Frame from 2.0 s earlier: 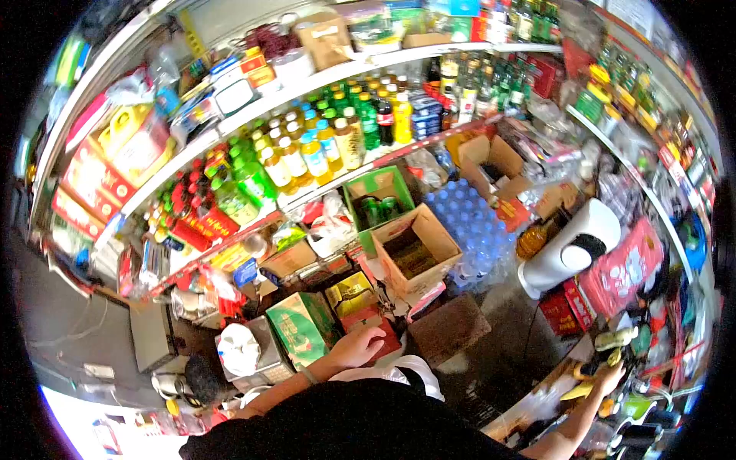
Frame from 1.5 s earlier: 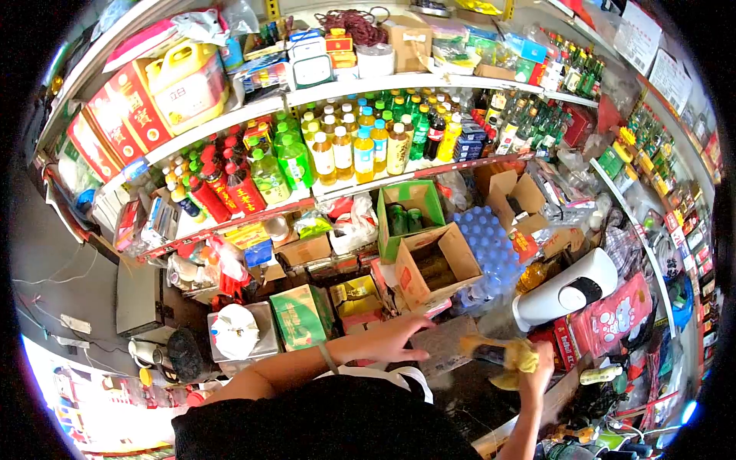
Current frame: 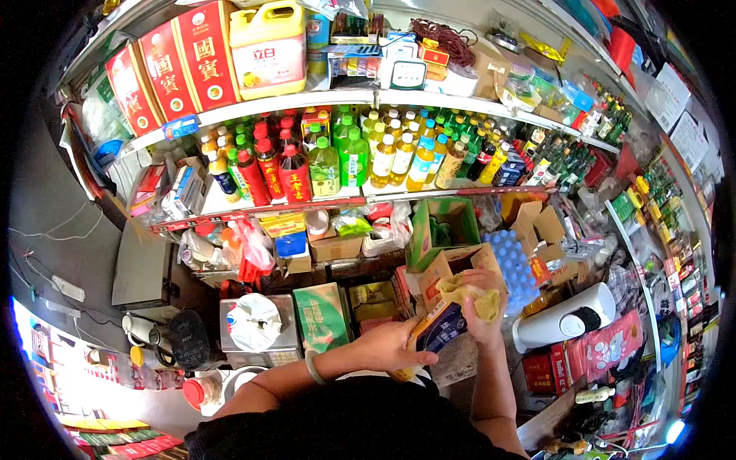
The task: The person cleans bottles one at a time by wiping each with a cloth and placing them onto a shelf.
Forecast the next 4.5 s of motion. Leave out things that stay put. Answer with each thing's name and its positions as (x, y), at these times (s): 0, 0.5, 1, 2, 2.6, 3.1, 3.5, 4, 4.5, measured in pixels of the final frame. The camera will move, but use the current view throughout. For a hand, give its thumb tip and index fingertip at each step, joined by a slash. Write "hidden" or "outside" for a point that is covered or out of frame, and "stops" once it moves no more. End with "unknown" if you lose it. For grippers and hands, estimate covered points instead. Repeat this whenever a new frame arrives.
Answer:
yellow cloth: (476, 297) (419, 281) (424, 327) (433, 312) (408, 312) (442, 322) (432, 328) (440, 342) (458, 352)
milk tea bottle with navy label: (442, 327) (446, 289) (432, 264) (404, 286) (378, 300) (207, 202) (197, 173) (209, 159) (207, 161)
left hand: (436, 356)/(421, 332) (423, 319)/(410, 294) (412, 296)/(420, 279) (436, 295)/(424, 277) (403, 304)/(379, 268) (219, 200)/(199, 189) (204, 171)/(188, 160) (216, 167)/(206, 154) (205, 182)/(197, 173)
right hand: (467, 290)/(464, 282) (453, 301)/(437, 287) (389, 339)/(401, 319) (421, 321)/(437, 292) (413, 284)/(402, 280) (466, 305)/(452, 299) (462, 311)/(448, 303) (471, 330)/(457, 319) (489, 340)/(476, 331)

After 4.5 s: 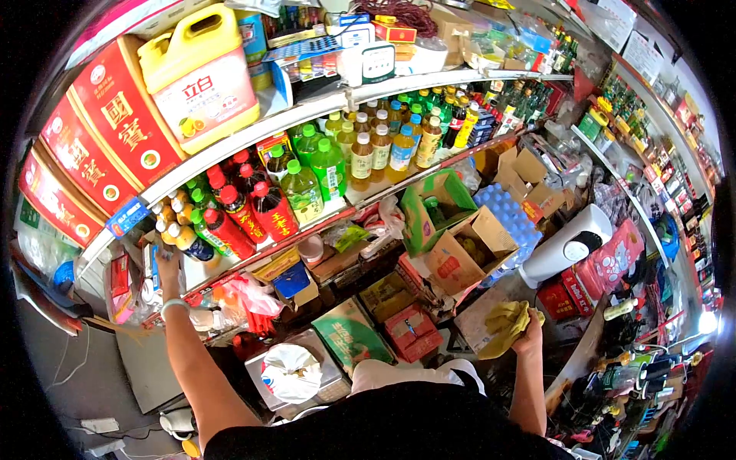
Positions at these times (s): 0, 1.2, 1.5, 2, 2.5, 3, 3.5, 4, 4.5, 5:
yellow cloth: (505, 327) (643, 342) (625, 349) (617, 350) (570, 317) (519, 272) (499, 319) (525, 275) (497, 302) (443, 334)
milk tea bottle with navy label: hidden hidden (620, 345) (607, 360) (552, 311) (496, 319) (486, 351) (502, 320) (479, 289) (405, 292)
left hand: (175, 254)/(163, 247) (471, 305)/(466, 299) (491, 307)/(486, 305) (501, 307)/(495, 304) (525, 337)/(520, 302) (493, 358)/(484, 324) (481, 340)/(467, 322) (498, 341)/(471, 325) (495, 330)/(457, 302) (434, 306)/(400, 296)
right hand: (529, 306)/(514, 302) (649, 334)/(652, 338) (628, 350)/(630, 350) (624, 340)/(626, 339) (576, 308)/(578, 306) (522, 273)/(507, 265) (483, 331)/(487, 313) (534, 258)/(520, 253) (474, 313)/(458, 300) (439, 323)/(431, 299)

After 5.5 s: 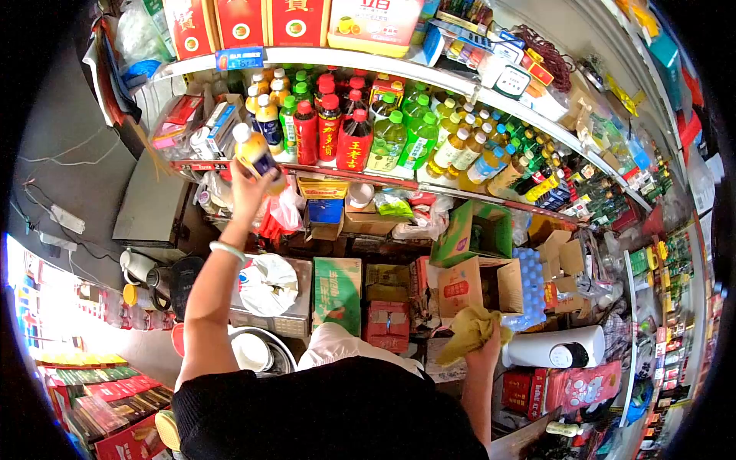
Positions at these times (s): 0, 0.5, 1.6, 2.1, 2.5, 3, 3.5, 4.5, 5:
yellow cloth: (469, 331) (466, 345) (512, 408) (563, 443) (585, 431) (554, 433) (557, 394) (481, 299) (504, 276)
milk tea bottle with navy label: (258, 158) (246, 130) stops
pale green drink bottle: (563, 429) (563, 429) (563, 429) (563, 429) (564, 429) (553, 429) (536, 383) (429, 325) (464, 282)
left hand: (275, 171)/(249, 153) (251, 140)/(242, 126) (345, 249)/(337, 233) (415, 294)/(412, 282) (456, 319)/(458, 312) (468, 332)/(468, 326) (502, 356)/(503, 343) (455, 314)/(442, 307) (472, 317)/(460, 290)
right hand: (496, 318)/(484, 308) (497, 335)/(486, 324) (536, 410)/(532, 405) (582, 441)/(578, 446) (597, 428)/(596, 432) (573, 431)/(578, 428) (564, 398)/(564, 396) (458, 316)/(472, 301) (506, 291)/(514, 266)

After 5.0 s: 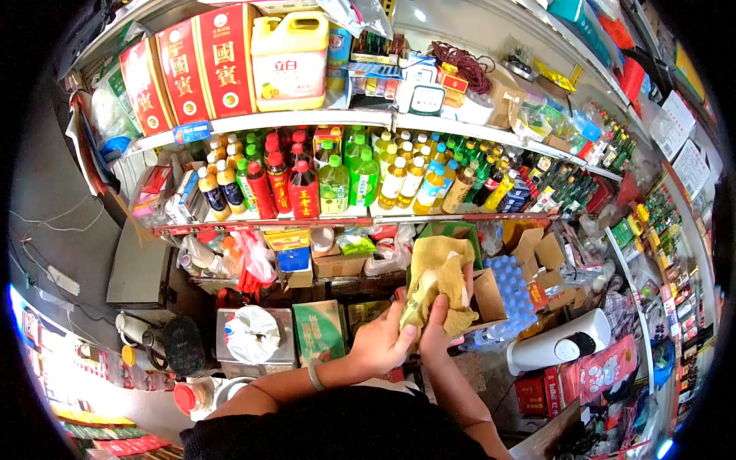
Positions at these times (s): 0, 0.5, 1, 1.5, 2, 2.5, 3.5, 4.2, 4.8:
yellow cloth: (442, 282) (402, 326) (394, 315) (348, 317) (368, 322) (365, 341) (382, 350) (380, 346) (388, 352)
pale green drink bottle: (421, 299) (391, 277) (370, 318) (293, 301) (156, 211) (183, 157) (192, 160) (191, 153) (191, 153)
left hand: (415, 326)/(403, 304) (402, 313)/(373, 278) (367, 339)/(351, 289) (282, 302)/(275, 286) (145, 204)/(141, 201) (179, 149)/(172, 144) (195, 158)/(184, 154) (170, 207)/(219, 195) (179, 231)/(217, 196)
right hand: (444, 294)/(453, 270) (398, 311)/(393, 288) (387, 301)/(367, 296) (341, 291)/(338, 292) (377, 298)/(360, 303) (380, 314)/(365, 317) (404, 329)/(391, 326) (396, 321)/(381, 318) (406, 334)/(392, 330)

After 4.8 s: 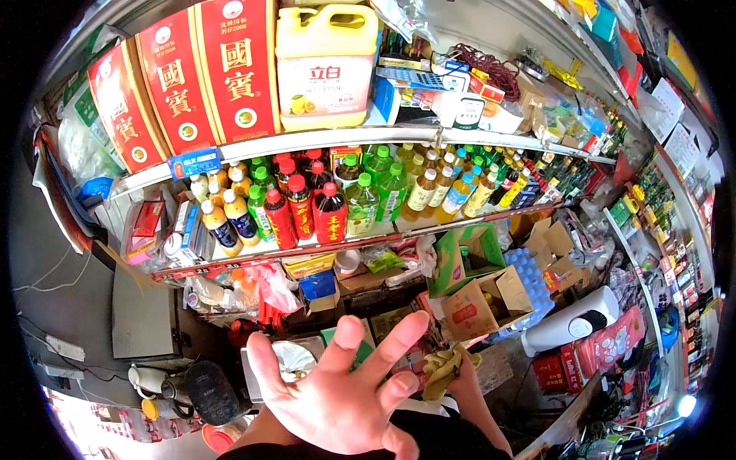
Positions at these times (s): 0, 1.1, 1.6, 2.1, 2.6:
left hand: (263, 345)/(357, 309) (261, 391)/(350, 340) (252, 433)/(333, 387) (260, 416)/(344, 380) (253, 413)/(335, 382)

